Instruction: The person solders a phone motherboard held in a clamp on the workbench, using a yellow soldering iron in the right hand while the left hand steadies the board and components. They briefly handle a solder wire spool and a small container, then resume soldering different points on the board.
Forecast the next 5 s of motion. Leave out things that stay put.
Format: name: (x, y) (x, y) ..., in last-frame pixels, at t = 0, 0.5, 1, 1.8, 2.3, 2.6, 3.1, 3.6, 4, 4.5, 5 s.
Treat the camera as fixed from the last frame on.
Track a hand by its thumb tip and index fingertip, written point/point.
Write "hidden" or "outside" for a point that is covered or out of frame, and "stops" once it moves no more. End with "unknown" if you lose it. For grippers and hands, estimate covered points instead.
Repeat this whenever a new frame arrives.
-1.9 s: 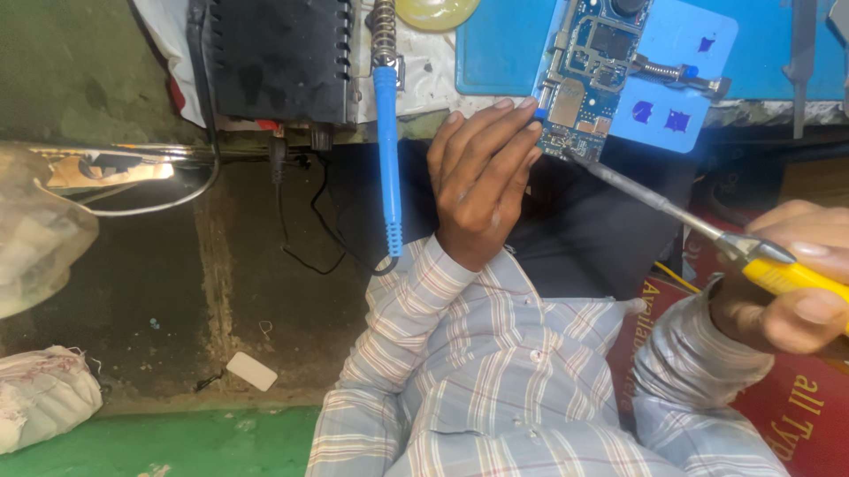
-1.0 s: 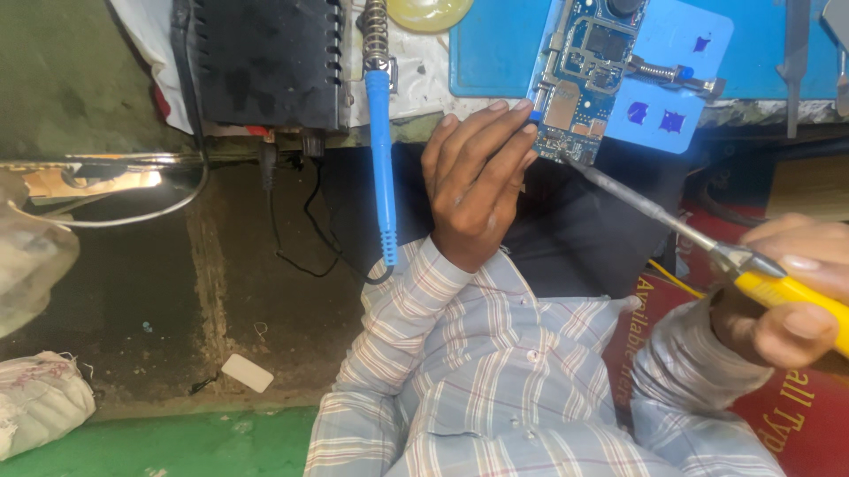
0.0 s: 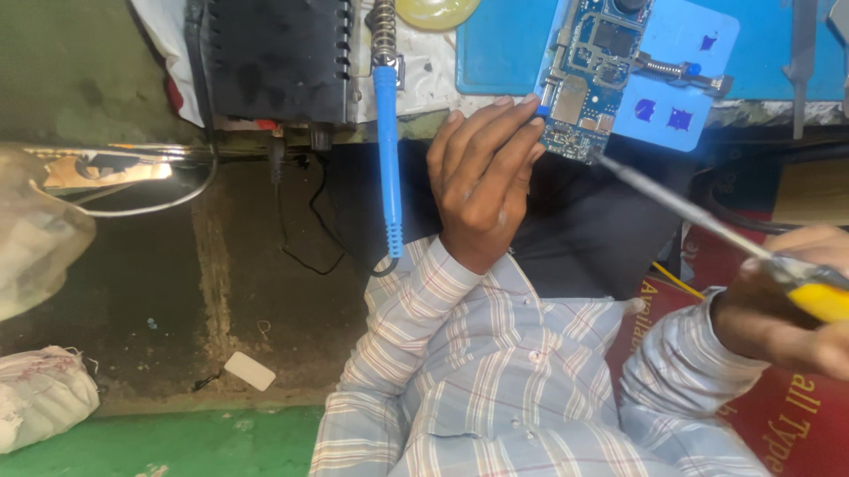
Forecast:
yellow soldering iron: (809, 289) (792, 254) (810, 206) (765, 276) (817, 225) (746, 249) (751, 206) (710, 158) (700, 156) (690, 157) (686, 157)
flat metal file: (803, 29) (803, 29) (803, 29) (803, 29) (803, 29) (803, 29) (803, 29) (822, 0) outside outside (824, 121)
left hand: (536, 144)/(538, 122) (533, 145)/(534, 127) (533, 146)/(534, 129) (534, 143)/(534, 125) (619, 261)/(614, 221) (710, 279)/(731, 228) (747, 227)/(759, 213) (712, 165)/(719, 172) (703, 161)/(696, 182) (699, 160)/(684, 172) (697, 159)/(680, 169)
right hand: (837, 354)/(784, 276) (831, 292)/(815, 247) outside/(797, 220) (811, 297)/(817, 250) outside/(805, 234) (775, 260)/(731, 238) (737, 286)/(708, 275) (847, 108)/outside (833, 122)/outside outside/(818, 164) outside/(827, 218)

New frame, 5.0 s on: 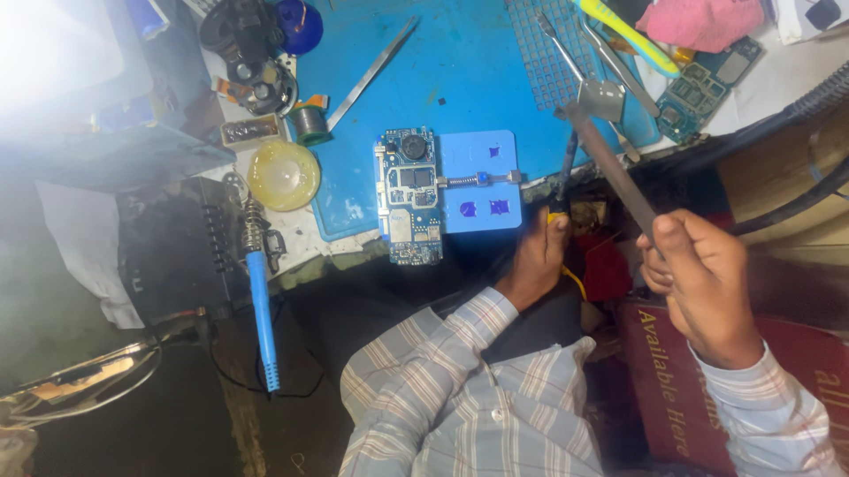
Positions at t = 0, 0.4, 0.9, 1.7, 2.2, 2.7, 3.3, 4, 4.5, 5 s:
flat metal file: (614, 172) (625, 83) (620, 146) (634, 84) (578, 106) (595, 143) (574, 111) (579, 108) (617, 116) (626, 160)
right hand: (669, 222)/(647, 245) (677, 129)/(653, 164) (645, 218)/(658, 177) (648, 180)/(658, 137) (611, 194)/(609, 151) (627, 239)/(621, 196) (611, 211)/(603, 168) (610, 206)/(606, 161) (641, 220)/(648, 176) (639, 253)/(651, 213)

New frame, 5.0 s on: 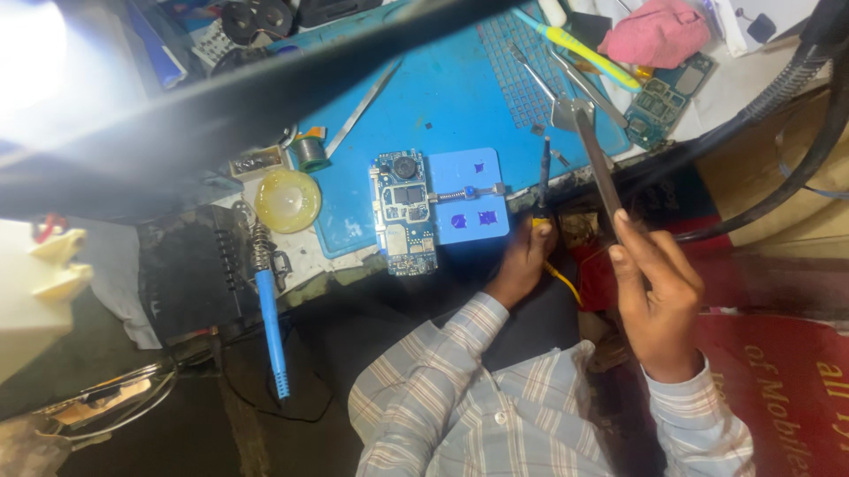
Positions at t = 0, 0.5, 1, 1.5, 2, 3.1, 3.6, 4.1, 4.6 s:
flat metal file: (598, 167) (601, 199) (574, 180) (545, 147) (532, 103) (588, 187) (578, 197) hidden hidden
left hand: (548, 222)/(549, 234) (554, 225)/(547, 237) (553, 225)/(549, 223) (558, 218)/(554, 224) (558, 216)/(553, 220) (556, 222)/(550, 215) (558, 222)/(553, 220) (550, 225)/(550, 207) (558, 218)/(553, 198)
right hand: (617, 249)/(622, 212) (625, 261)/(623, 230) (618, 259)/(604, 217) (603, 234)/(590, 188) (593, 197)/(583, 152) (605, 242)/(605, 204) (598, 248)/(589, 209) (550, 289)/(551, 282) (607, 215)/(608, 196)

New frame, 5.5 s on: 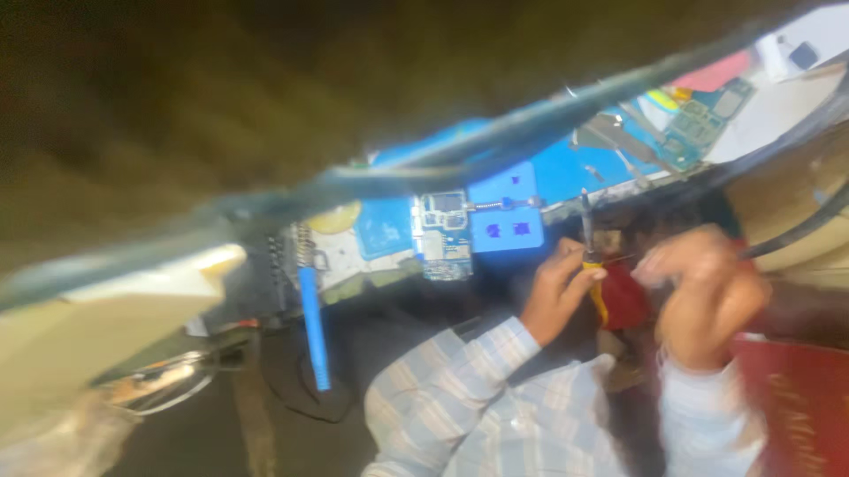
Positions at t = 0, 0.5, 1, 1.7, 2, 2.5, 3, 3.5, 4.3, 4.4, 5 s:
yellow soldering iron: (592, 268) (624, 319) (635, 330) (587, 331) (596, 327) (595, 323) (593, 327) (595, 325) (599, 323) (594, 320) (620, 309)
left hand: (594, 273)/(593, 264) (613, 341)/(610, 312) (411, 300)/(397, 283) (410, 277)/(396, 260) stops
right hand: (691, 265)/(649, 275) (657, 335)/(623, 295) (672, 360)/(668, 324) (609, 345)/(629, 327) (619, 328)/(638, 319) (623, 335)/(639, 319) (618, 343)/(634, 320) (619, 342)/(635, 319) (625, 342)/(640, 314) (622, 341)/(638, 313) (654, 331)/(657, 291)

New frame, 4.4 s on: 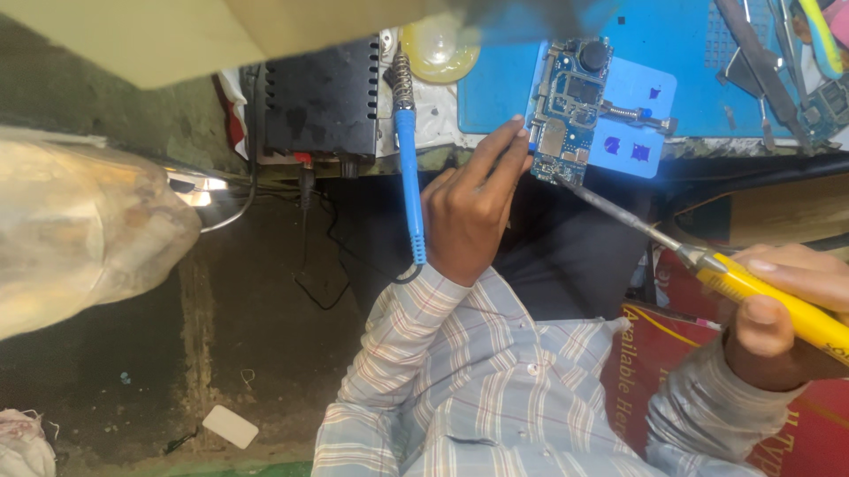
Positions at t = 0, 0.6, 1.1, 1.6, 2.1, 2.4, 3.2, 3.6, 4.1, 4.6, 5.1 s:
yellow soldering iron: (714, 269) (733, 266) (745, 232) (741, 233) (747, 239) (743, 238) (735, 247) (737, 246) (738, 235) (731, 260) (698, 282)
right hand: (751, 297)/(775, 272) (778, 295)/(783, 257) (798, 259)/(786, 229) (786, 268)/(786, 230) (793, 267)/(786, 233) (789, 266)/(782, 233) (764, 266)/(768, 241) (776, 271)/(783, 243) (796, 263)/(786, 229) (755, 274)/(769, 246) (707, 308)/(726, 303)

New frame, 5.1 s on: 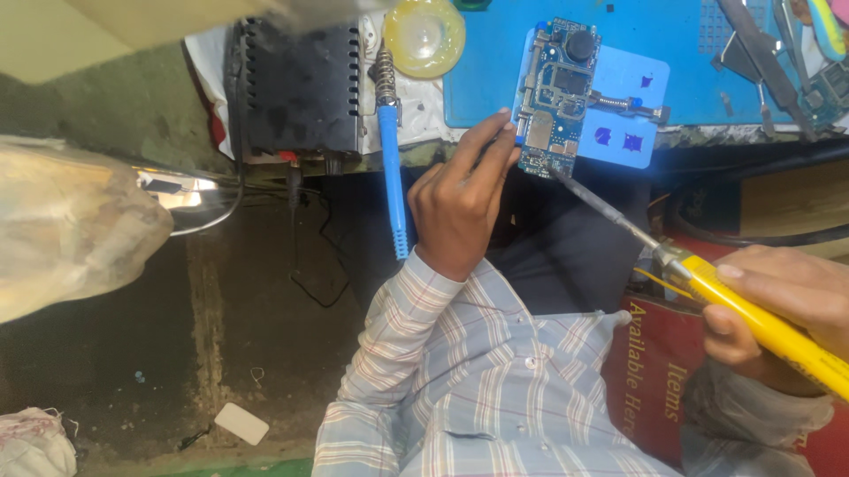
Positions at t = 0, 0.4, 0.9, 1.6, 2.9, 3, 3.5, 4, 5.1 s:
yellow soldering iron: (694, 273) (697, 268) (684, 284) (669, 295) (674, 288) (674, 296) (671, 292) (730, 232) (725, 238)
left hand: (514, 154)/(510, 127) (515, 153)/(511, 129) (514, 155)/(509, 128) (514, 154)/(510, 129) (515, 154)/(511, 130) (516, 152)/(512, 127) (515, 156)/(511, 129) (513, 159)/(511, 131) (516, 173)/(511, 130)
right hand: (703, 300)/(722, 294) (724, 294)/(741, 277) (689, 327)/(707, 281) (670, 342)/(680, 296) (677, 326)/(695, 290) (667, 322)/(679, 290) (678, 311)/(715, 291) (761, 241)/(755, 225) (756, 254)/(769, 230)

